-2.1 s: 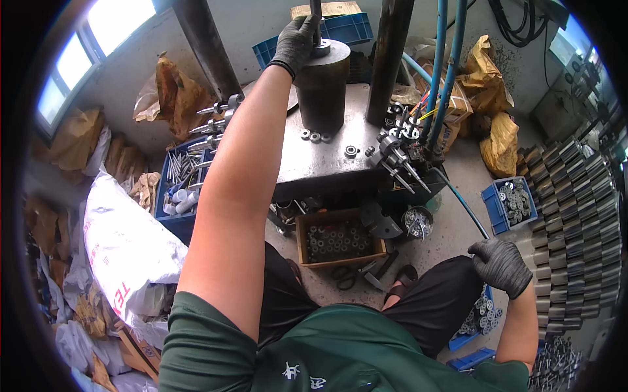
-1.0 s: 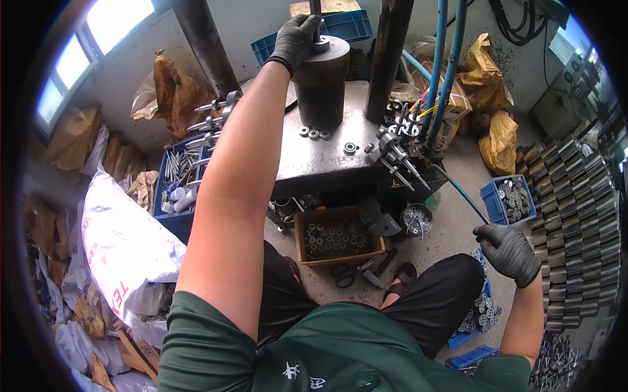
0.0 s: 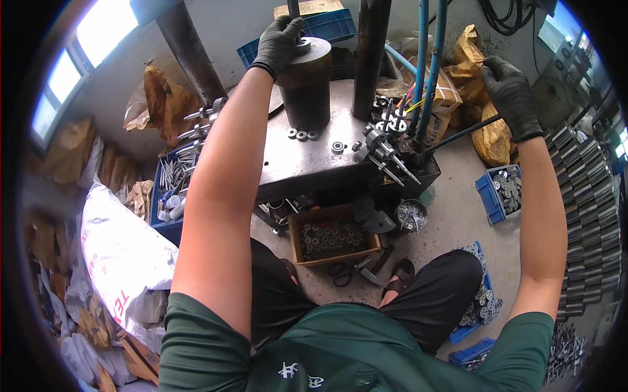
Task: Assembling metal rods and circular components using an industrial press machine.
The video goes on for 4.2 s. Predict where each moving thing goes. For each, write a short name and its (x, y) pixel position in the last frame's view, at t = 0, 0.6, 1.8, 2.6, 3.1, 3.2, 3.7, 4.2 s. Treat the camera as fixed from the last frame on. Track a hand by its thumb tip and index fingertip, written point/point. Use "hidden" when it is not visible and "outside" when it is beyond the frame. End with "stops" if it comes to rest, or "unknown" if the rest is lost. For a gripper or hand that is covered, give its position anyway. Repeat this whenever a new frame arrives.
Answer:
blue press lever with ball knob: (469, 129) (465, 133) (465, 182) stops
steel pressing tube: (293, 10) (304, 49) (325, 149) stops
steel shaft with fitted rotor and bearing: (301, 45) hidden (362, 214) (345, 200) (333, 218) (320, 219) (222, 196) (222, 196)
left hand: (302, 21)/(303, 24) (314, 69)/(321, 57) (359, 208)/(364, 202) (347, 202)/(346, 187) (322, 202)/(329, 200) (301, 202)/(306, 201) (194, 170)/(197, 166) (173, 208)/(175, 202)
right hand: (484, 66)/(486, 60) (486, 71)/(489, 69) (381, 205)/(370, 203) (374, 201)/(354, 205) (354, 216)/(342, 218) (348, 220)/(335, 221) (353, 251)/(339, 227) (377, 225)/(364, 219)

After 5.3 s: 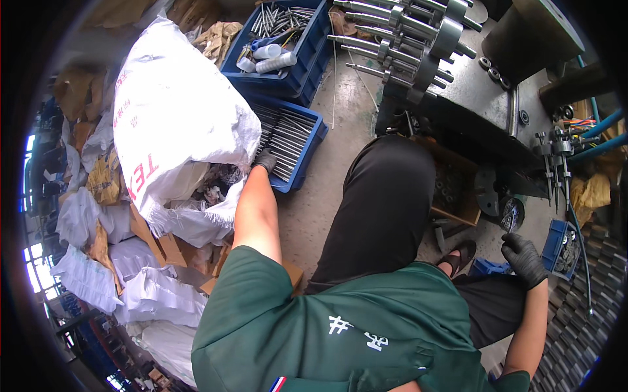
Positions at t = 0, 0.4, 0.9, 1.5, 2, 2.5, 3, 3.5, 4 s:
steel shaft: hidden hidden hidden (503, 130) (498, 67) (489, 66) (495, 61) (528, 174) (526, 208)
small steel bearing: (505, 83) (505, 83) (505, 83) (505, 83) (505, 83) (521, 113) (535, 149) (546, 190) (555, 195)
left hand: (272, 156)/(270, 149) (270, 146)/(269, 143) (283, 162)/(280, 159) (489, 129)/(495, 107) (498, 78)/(497, 63) (491, 88)/(484, 78) (498, 90)/(494, 77) (531, 195)/(534, 169) (506, 240)/(508, 223)
right hand: (506, 249)/(505, 238) (504, 246)/(503, 237) (501, 241)/(502, 228) (505, 238)/(506, 223) (514, 200)/(517, 185) (499, 103)/(501, 89) (491, 131)/(493, 120) (537, 193)/(540, 180) (551, 200)/(552, 181)

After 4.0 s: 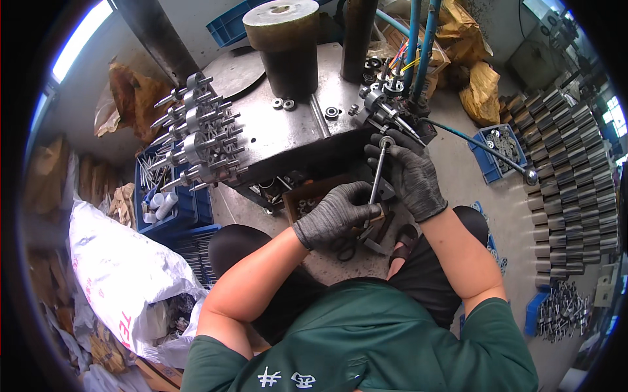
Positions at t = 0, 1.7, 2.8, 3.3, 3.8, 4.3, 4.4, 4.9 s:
steel shaft: (379, 174) (495, 182) hidden hidden hidden hidden hidden (499, 261)
round slotted metal rotor: hidden hidden hidden hidden hidden (464, 243) (471, 245) (509, 245)
left hand: (381, 213)/(379, 198) (351, 200)/(356, 188) (333, 219)/(335, 207) (337, 221)/(339, 209) (331, 222)/(336, 210) (338, 226)/(338, 213) (339, 226)/(339, 212) (362, 235)/(364, 220)
right hand: (395, 147)/(386, 132) (491, 195)/(489, 182) (465, 237)/(464, 238) (459, 244)/(461, 245) (459, 247)/(465, 246) (462, 245)/(470, 247) (465, 246)/(471, 250) (514, 256)/(506, 231)

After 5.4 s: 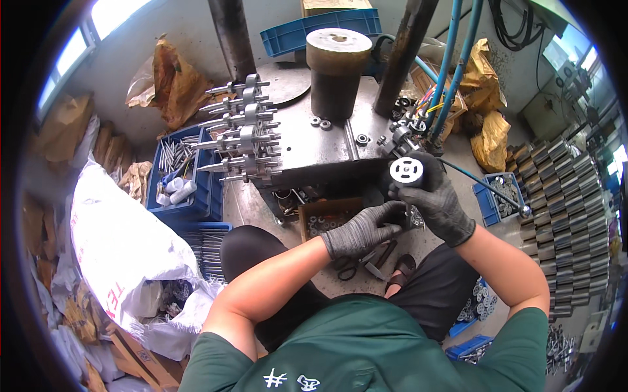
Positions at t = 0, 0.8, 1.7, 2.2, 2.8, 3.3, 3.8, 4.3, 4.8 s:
blue press lever with ball knob: (481, 182) (481, 182) (481, 182) (481, 182) (471, 166) (461, 145) (463, 151) (462, 176) (460, 193)
steel pressing tube: (350, 139) (350, 139) (352, 141) (352, 140) (310, 80) outside outside outside outside
steel shaft: (407, 208) (371, 189) (365, 173) (362, 175) (342, 123) (318, 14) (331, 20) (333, 23) (334, 15)
small steel bearing: hidden (370, 187) (362, 164) (359, 164) (335, 78) (309, 4) (332, 6) stops
round slotted metal rotor: (406, 171) (361, 35) (343, 34) stops
left hand: (400, 230)/(409, 213) (385, 210)/(385, 205) (374, 180)/(371, 178) (367, 178)/(367, 177) (345, 123)/(336, 96) (318, 6)/outside (334, 9)/(331, 0) (340, 11)/(333, 3) (339, 17)/(335, 16)
right hand: (403, 193)/(406, 159) (363, 40)/(376, 26) (347, 38)/(356, 26) (474, 134)/(468, 123) (503, 155)/(506, 147) (491, 101)/(496, 101) (496, 118)/(499, 118) (487, 205)/(486, 190) (481, 238)/(478, 228)

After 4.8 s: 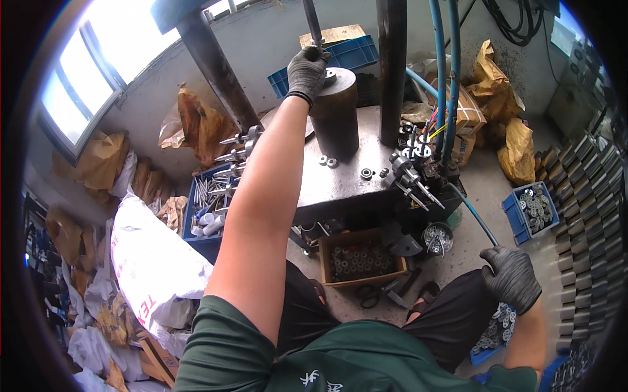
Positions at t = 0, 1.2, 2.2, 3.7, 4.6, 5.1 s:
blue press lever with ball knob: (476, 216) (478, 212) (485, 158) (477, 215) (480, 219) (482, 219)
steel pressing tube: (312, 20) (317, 20) (318, 31) (319, 33) stops
right hand: (489, 266)/(487, 255) (499, 253)/(497, 245) (505, 98)/(504, 83) (492, 268)/(490, 259) stops

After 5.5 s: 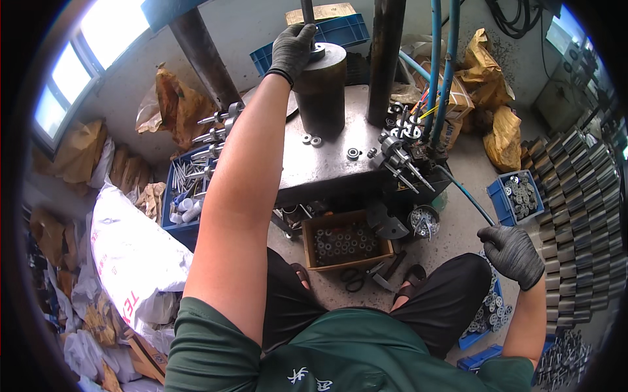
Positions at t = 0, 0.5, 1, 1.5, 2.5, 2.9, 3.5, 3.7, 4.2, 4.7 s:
blue press lever with ball knob: (471, 199) (467, 191) (479, 138) (472, 136) (473, 185) (481, 190) stops
steel pressing tube: (307, 12) (306, 13) (304, 6) (306, 5) (331, 160) stops
steel shaft: (312, 41) (311, 42) (311, 40) (311, 42) (348, 198) (365, 218) (354, 205) (355, 208) (347, 208) (334, 213)
small steel bearing: hidden hidden hidden hidden (345, 187) (349, 194) (356, 207) (357, 208) (350, 210) (338, 215)
round slotted metal rotor: (316, 52) (316, 52) (316, 52) (315, 52) (351, 207) (372, 238) (366, 220) (370, 225) (361, 226) (350, 228)
left hand: (315, 26)/(313, 32) (313, 27)/(312, 33) (315, 26)/(315, 30) (316, 33)/(314, 29) (346, 177)/(351, 186) (371, 211)/(374, 208) (364, 212)/(365, 198) (364, 213)/(365, 198) (357, 213)/(358, 200) (331, 207)/(333, 203)
right hand: (489, 246)/(484, 236) (493, 232)/(488, 220) (498, 71)/(498, 68) (490, 71)/(494, 71) (491, 202)/(493, 189) (397, 220)/(388, 215) (380, 234)/(372, 209) (379, 226)/(364, 217) (379, 214)/(357, 215) (362, 231)/(346, 222)

